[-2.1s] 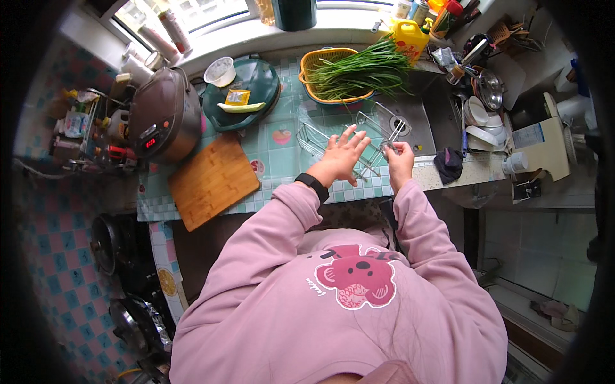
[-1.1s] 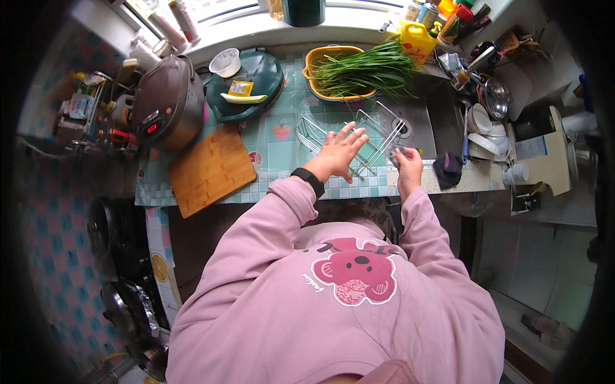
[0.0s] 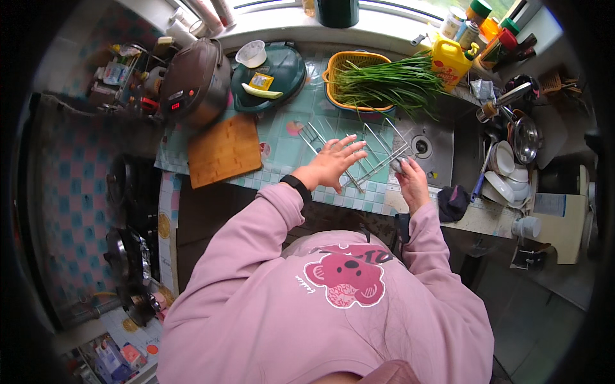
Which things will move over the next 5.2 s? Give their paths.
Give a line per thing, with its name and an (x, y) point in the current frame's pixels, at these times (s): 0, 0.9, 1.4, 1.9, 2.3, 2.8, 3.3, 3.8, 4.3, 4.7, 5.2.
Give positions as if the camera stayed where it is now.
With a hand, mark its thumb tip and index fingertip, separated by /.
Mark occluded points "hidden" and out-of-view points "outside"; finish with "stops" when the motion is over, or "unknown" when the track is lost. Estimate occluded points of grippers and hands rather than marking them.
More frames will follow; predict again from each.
metal wire rack: (355, 152) (355, 153) (360, 152) (350, 160) (360, 161) (338, 156) (335, 153) (334, 162) (327, 152) (337, 154) (335, 157)
small gray scrubbing cloth: (398, 165) (387, 172) (391, 165) (400, 152) (395, 143) (392, 139) (374, 146) (365, 169) (370, 155) (369, 154) (391, 131)
left hand: (336, 192)/(366, 155) (339, 172)/(368, 149) (346, 168)/(350, 147) (372, 162)/(368, 137) (336, 145)/(325, 111) (300, 147)/(303, 142) (312, 150)/(298, 123) (316, 170)/(305, 131) (299, 146)/(286, 114) (313, 153)/(299, 116) (322, 160)/(308, 121)
right hand: (400, 163)/(398, 157) (388, 169)/(386, 165) (394, 166)/(392, 159) (405, 150)/(404, 143) (389, 138)/(391, 135) (390, 137)/(389, 135) (376, 147)/(372, 136) (366, 160)/(356, 164) (372, 152)/(366, 151) (374, 153)/(367, 152) (392, 134)/(383, 125)

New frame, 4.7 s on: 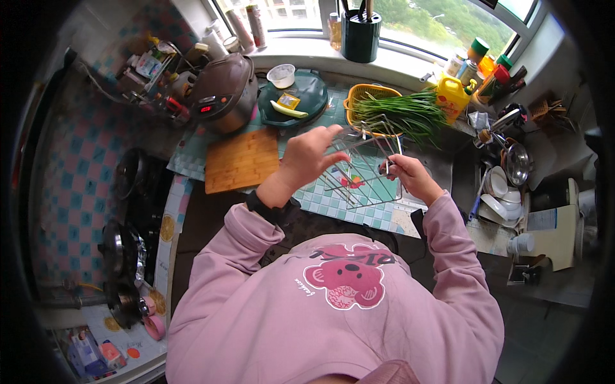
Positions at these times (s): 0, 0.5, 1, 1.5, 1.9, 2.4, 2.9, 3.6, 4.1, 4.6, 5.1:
small gray scrubbing cloth: (385, 168) (405, 149) (374, 153) (375, 151) (379, 161) (391, 162) (375, 176) (373, 183) (384, 186) (377, 180) (358, 181)
left hand: (346, 156)/(336, 126) (352, 164)/(342, 132) (360, 176)/(353, 143) (362, 176)/(357, 142) (366, 183)/(361, 154) (373, 197)/(375, 167) (347, 195)/(353, 173) (349, 195)/(353, 175) (349, 198)/(352, 179) stops
right hand: (390, 167)/(384, 166) (406, 151)/(398, 143) (377, 157)/(373, 150) (382, 159)/(379, 151) (383, 167)/(381, 160) (392, 170)/(391, 159) (377, 185)/(377, 175) (377, 193)/(371, 186) (388, 196)/(385, 189) (378, 186)/(376, 183) (365, 188)/(361, 183)

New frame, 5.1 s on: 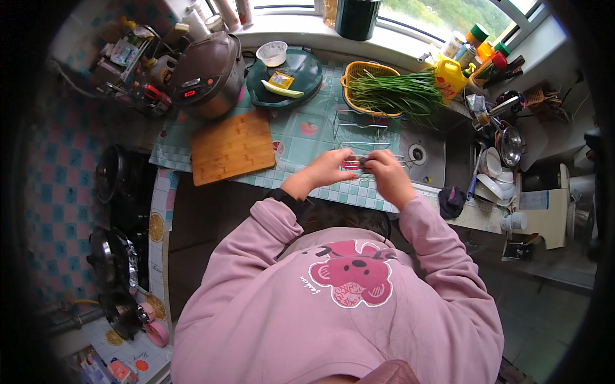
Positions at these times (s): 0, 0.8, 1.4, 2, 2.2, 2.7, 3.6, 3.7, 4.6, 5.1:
metal wire rack: (365, 147) (364, 145) (364, 147) (363, 146) (363, 146) (363, 145) (365, 147) (365, 146) (368, 167) (345, 147)
small gray scrubbing cloth: (365, 164) (364, 158) (389, 156) (350, 159) (363, 159) (363, 160) (421, 159) (413, 169) (421, 144) (386, 156)
left hand: (356, 178)/(353, 160) (357, 177)/(347, 129) (358, 178)/(351, 131) (358, 179)/(353, 136) (358, 180)/(353, 136) (358, 180)/(353, 136) (359, 180)/(354, 138) (358, 180)/(354, 140) (361, 134)/(357, 136) (353, 119)/(353, 123)
right hand: (373, 171)/(369, 166) (366, 157)/(366, 154) (386, 155)/(386, 151) (353, 169)/(355, 164) (367, 166)/(368, 162) (369, 167)/(370, 162) (422, 162)/(424, 160) (414, 163)/(416, 162) (426, 145)/(426, 144) (391, 150)/(388, 150)

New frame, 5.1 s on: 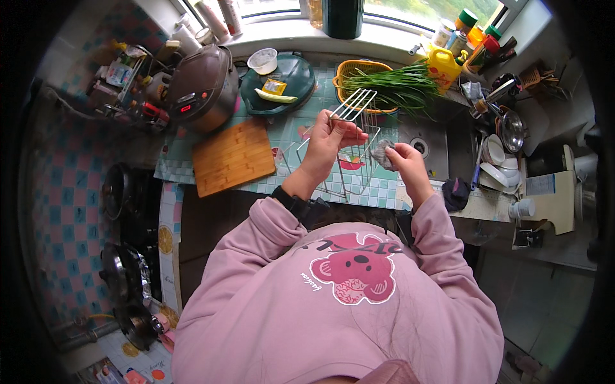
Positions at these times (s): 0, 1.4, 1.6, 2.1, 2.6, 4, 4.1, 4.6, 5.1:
metal wire rack: (338, 149) (368, 151) (368, 150) (368, 149) (366, 148) (366, 143) (367, 146) stops
small gray scrubbing cloth: (382, 154) (391, 161) (392, 162) (398, 159) (384, 146) (402, 145) (398, 142) (389, 141) (396, 145)
left hand: (343, 120)/(344, 124) (377, 151)/(354, 122) (374, 150)/(350, 120) (365, 145)/(345, 117) (365, 144)/(344, 117) (359, 135)/(339, 108) (361, 137)/(341, 111) (367, 143)/(348, 114) (369, 144)/(352, 115)
right hand: (387, 147)/(384, 147) (383, 149)/(386, 155) (384, 151)/(386, 155) (393, 154)/(393, 157) (382, 146)/(386, 142) (407, 145)/(407, 140) (401, 140)/(403, 138) (388, 140)/(392, 138) (398, 142)/(402, 142)

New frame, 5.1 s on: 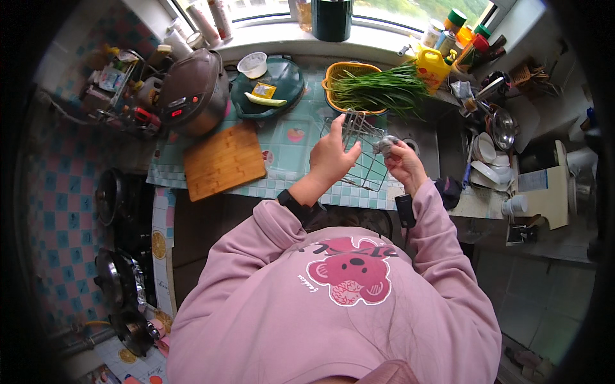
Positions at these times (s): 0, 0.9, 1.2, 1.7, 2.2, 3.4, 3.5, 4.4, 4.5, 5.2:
metal wire rack: (357, 150) (354, 141) (352, 135) (350, 138) (352, 136) (349, 136) (351, 134) (349, 131) stops
small gray scrubbing cloth: (385, 146) (376, 119) (369, 134) (366, 136) (367, 136) (366, 143) stops
left hand: (357, 145)/(340, 116) (350, 132)/(330, 110) (343, 126)/(321, 105) (344, 130)/(323, 109) (346, 127)/(324, 106) (343, 126)/(320, 105) (346, 127)/(321, 106) (337, 118)/(315, 102) stops
right hand: (387, 143)/(391, 143) (373, 119)/(381, 121) (365, 135)/(374, 137) (363, 134)/(370, 133) (365, 132)/(374, 133) (363, 141)/(371, 138) (362, 143)/(369, 137) (364, 145)/(368, 143) (357, 146)/(363, 144) (358, 146)/(369, 143)

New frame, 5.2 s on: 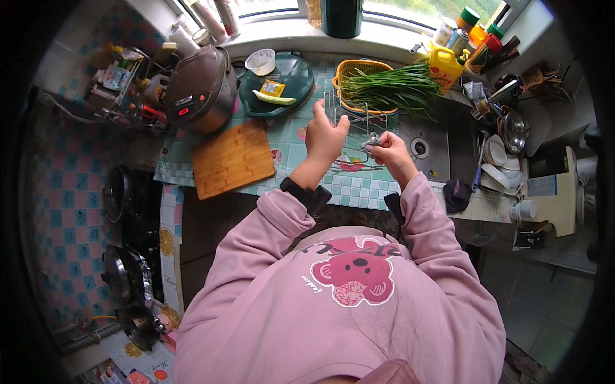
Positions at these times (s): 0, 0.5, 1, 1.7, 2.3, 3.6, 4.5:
metal wire rack: (356, 132) (358, 132) (360, 133) (354, 131) (357, 127) (354, 128) (339, 145)
small gray scrubbing cloth: (372, 144) (375, 146) (371, 157) (372, 152) (378, 151) (374, 162) (350, 146)
left hand: (345, 119)/(321, 103) (350, 118)/(327, 102) (349, 119)/(323, 105) (348, 111)/(322, 100) (356, 111)/(332, 100) (348, 114)/(323, 101) (308, 115)/(302, 128)
right hand: (368, 148)/(380, 145) (372, 145)/(381, 142) (365, 156)/(377, 153) (366, 148)/(378, 145) (364, 151)/(379, 150) (370, 157)/(382, 152) (350, 161)/(348, 150)

